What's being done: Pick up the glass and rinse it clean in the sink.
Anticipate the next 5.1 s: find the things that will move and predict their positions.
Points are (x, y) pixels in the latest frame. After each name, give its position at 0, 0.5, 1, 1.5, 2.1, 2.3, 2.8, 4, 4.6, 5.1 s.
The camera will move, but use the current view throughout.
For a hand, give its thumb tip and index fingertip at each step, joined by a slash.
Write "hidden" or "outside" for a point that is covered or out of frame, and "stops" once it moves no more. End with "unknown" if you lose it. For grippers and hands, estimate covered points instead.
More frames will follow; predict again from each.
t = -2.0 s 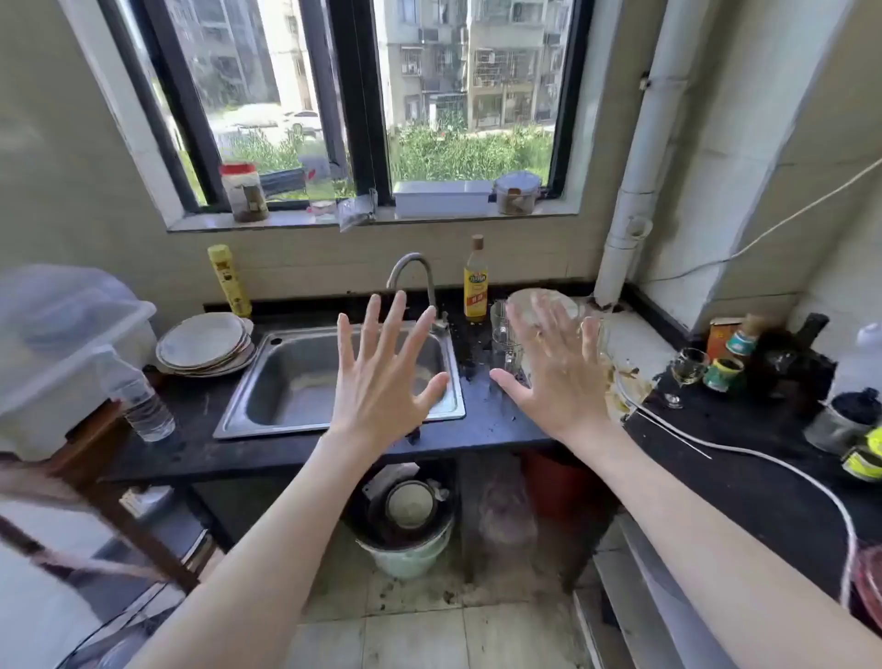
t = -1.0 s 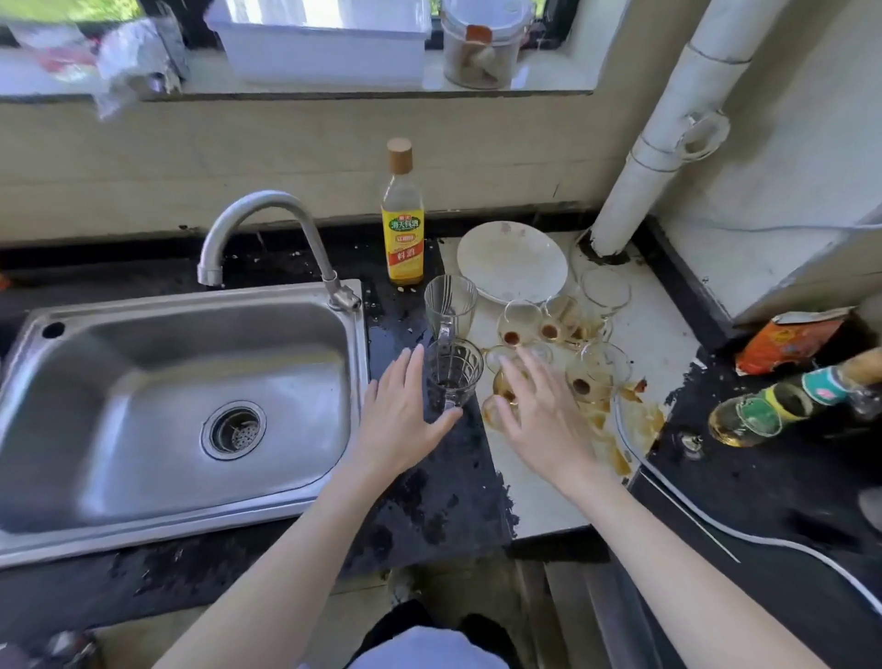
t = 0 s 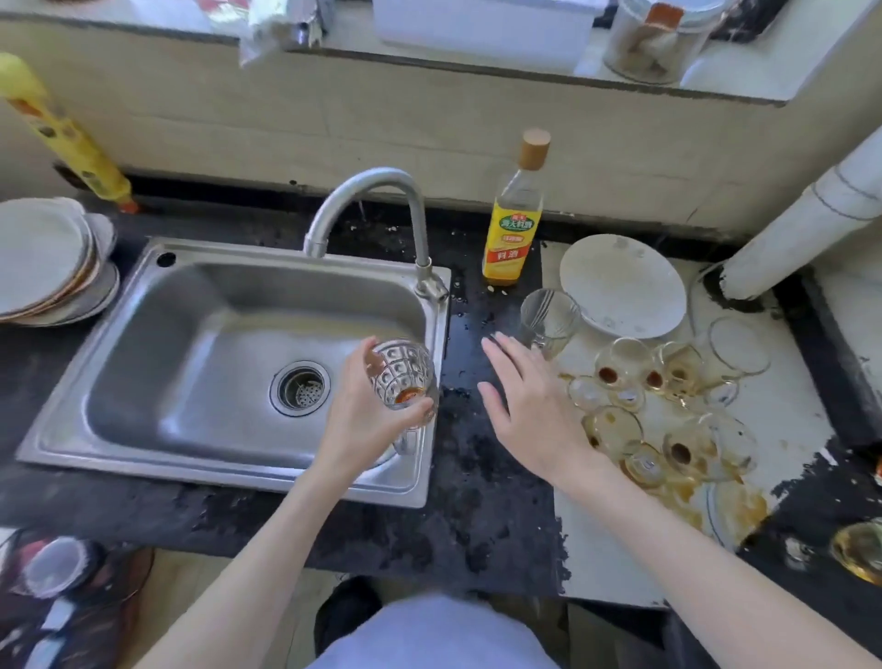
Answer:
patterned glass mug: (400, 378) (322, 336) (333, 349) (339, 370) (344, 388) (336, 380) (329, 363) (337, 381) (322, 379) (332, 380)
left hand: (431, 401)/(380, 337) (325, 355)/(298, 295) (339, 355)/(312, 305) (328, 335)/(321, 336) (320, 358)/(334, 374) (314, 355)/(330, 351) (309, 369)/(299, 322) (314, 367)/(305, 334) (285, 322)/(307, 328) (298, 318)/(325, 341)
right hand: (482, 380)/(487, 346) (406, 285)/(427, 267) (392, 353)/(412, 318) (327, 342)/(327, 341) (335, 351)/(320, 379) (334, 351)/(316, 365) (319, 340)/(338, 335) (349, 341)/(323, 371) (326, 342)/(313, 348) (342, 347)/(329, 353)

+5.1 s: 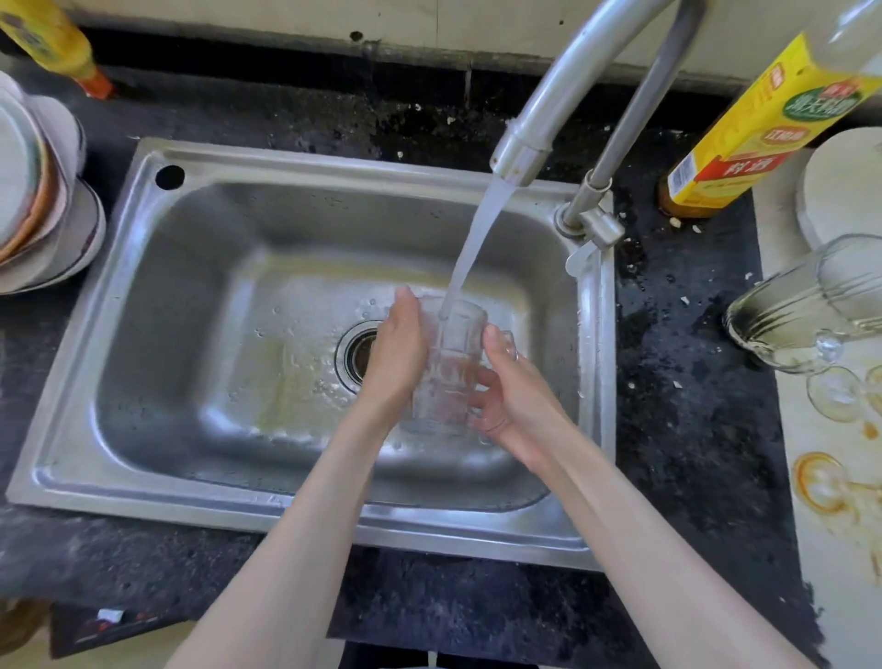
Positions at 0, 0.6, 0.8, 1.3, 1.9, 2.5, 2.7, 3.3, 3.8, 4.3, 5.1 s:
patterned glass mug: (444, 364) (441, 352) (427, 347) (416, 342) (468, 340) (462, 350) (471, 346) (491, 320) (472, 349) (461, 333) (476, 326)
left hand: (404, 278)/(427, 304) (416, 277)/(443, 308) (410, 266)/(414, 287) (394, 276)/(384, 294) (453, 298)/(445, 278) (410, 296)/(426, 276) (396, 288)/(419, 311) (445, 329)/(452, 310) (412, 281)/(430, 346) (431, 319)/(454, 348) (454, 334)/(462, 291)
right hand: (478, 326)/(458, 337) (490, 301)/(475, 308) (444, 337)/(463, 292) (425, 358)/(445, 307) (481, 296)/(453, 302) (449, 317)/(459, 308) (468, 306)/(465, 301) (499, 280)/(482, 302) (465, 325)/(465, 297) (461, 331)/(464, 312) (512, 305)/(476, 309)

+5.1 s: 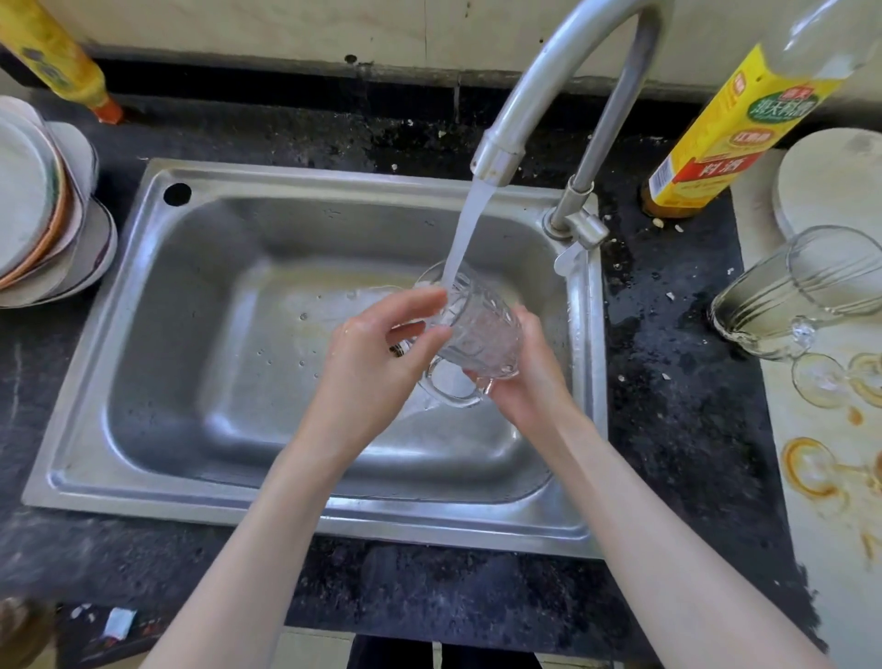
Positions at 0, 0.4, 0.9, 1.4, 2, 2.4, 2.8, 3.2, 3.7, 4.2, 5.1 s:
patterned glass mug: (469, 324) (454, 323) (456, 320) (459, 344) (452, 333) (460, 325) (470, 316) (465, 314) (469, 329) stops
left hand: (446, 330)/(453, 289) (443, 325)/(453, 320) (457, 339)/(464, 328) (478, 298)/(522, 328) (471, 344)/(487, 327) (458, 264)/(502, 305) (474, 324)/(494, 308) (421, 231)/(497, 291) (490, 332)/(509, 321) (485, 345)/(502, 329) (459, 303)/(504, 300)
right hand: (504, 305)/(471, 311) (505, 315)/(452, 324) (506, 315)/(459, 320) (505, 311)/(467, 316) (502, 284)/(485, 298) (505, 290)/(464, 296) (524, 282)/(471, 301) (514, 294)/(463, 296) (496, 284)/(463, 308) (509, 289)/(484, 309) (503, 284)/(483, 264)

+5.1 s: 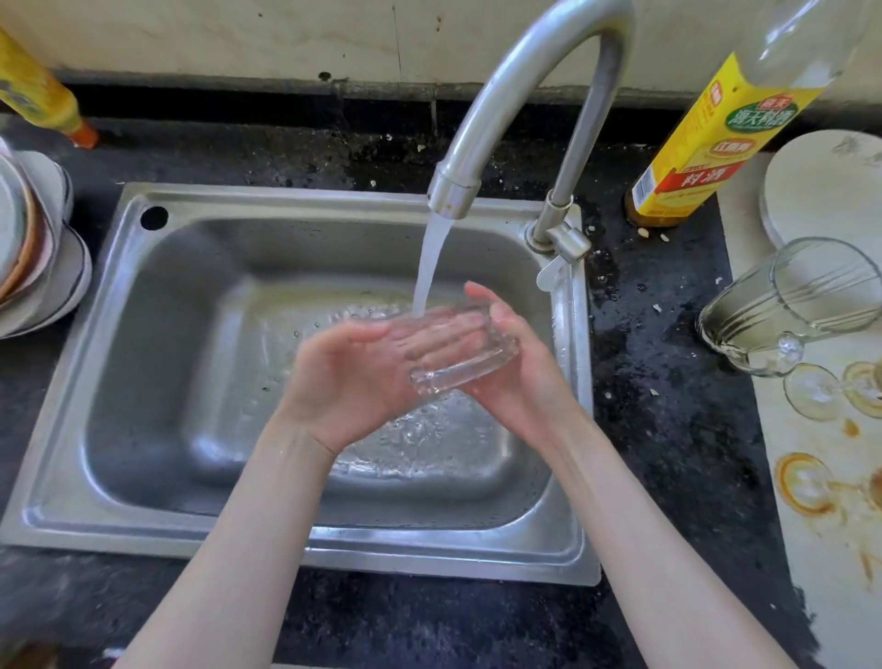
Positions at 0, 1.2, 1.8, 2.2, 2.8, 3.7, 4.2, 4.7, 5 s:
patterned glass mug: (448, 350) (441, 320) (442, 329) (442, 341) (439, 314) (464, 281) (477, 305) (482, 316) (472, 331)
left hand: (427, 335)/(480, 324) (462, 363)/(459, 357) (480, 369)/(425, 257) (477, 376)/(423, 269) (476, 355)/(419, 236) (510, 322)/(451, 230) (507, 347)/(443, 217) (481, 377)/(423, 293) (495, 402)/(427, 296)
right hand: (480, 305)/(460, 285) (465, 313)/(428, 328) (472, 329)/(440, 338) (496, 324)/(490, 321) (546, 280)/(526, 270) (542, 310)/(512, 315) (522, 274)/(438, 331) (498, 278)/(498, 292) (453, 331)/(499, 287)

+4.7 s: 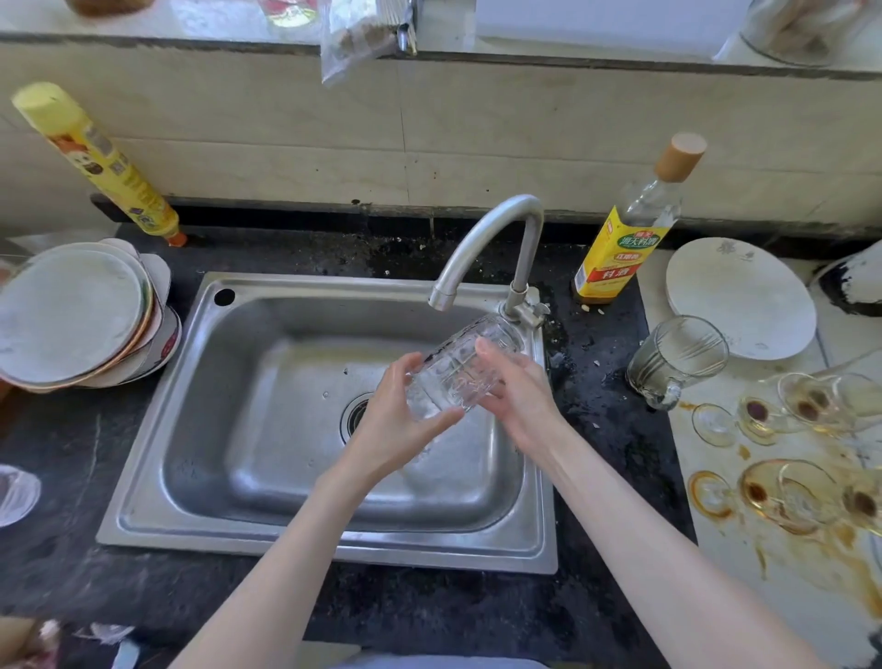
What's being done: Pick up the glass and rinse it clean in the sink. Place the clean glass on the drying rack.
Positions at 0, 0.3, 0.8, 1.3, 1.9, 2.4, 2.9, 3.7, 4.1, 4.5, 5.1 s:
patterned glass mug: (463, 367) (453, 380) (425, 406) (398, 431) (390, 555) hidden hidden hidden hidden hidden hidden
left hand: (462, 407)/(424, 351) (470, 421)/(426, 354) (446, 430)/(427, 398) (415, 444)/(412, 404) (415, 525)/(432, 444) outside unknown
right hand: (472, 342)/(475, 351) (443, 376)/(474, 347) (468, 347)/(462, 355) (459, 354)/(463, 379) (491, 465)/(500, 523) unknown

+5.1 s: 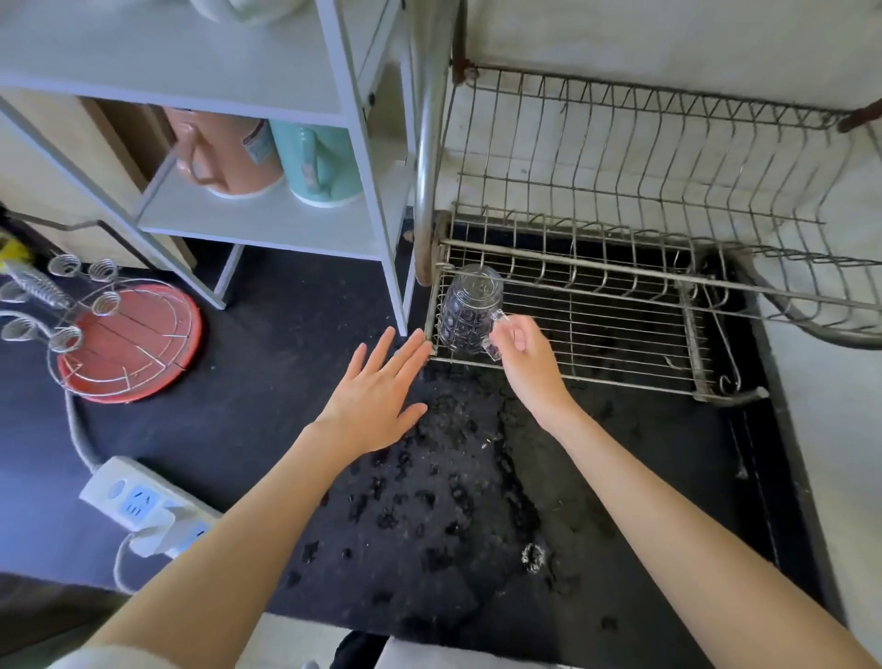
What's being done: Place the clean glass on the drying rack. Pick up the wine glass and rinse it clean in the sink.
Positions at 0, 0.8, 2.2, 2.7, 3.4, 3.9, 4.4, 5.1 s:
patterned glass mug: (469, 310) (317, 645) hidden hidden hidden hidden hidden hidden
left hand: (425, 397)/(426, 332) outside outside outside outside outside outside outside
right hand: (493, 325)/(486, 327) outside outside outside outside outside outside outside

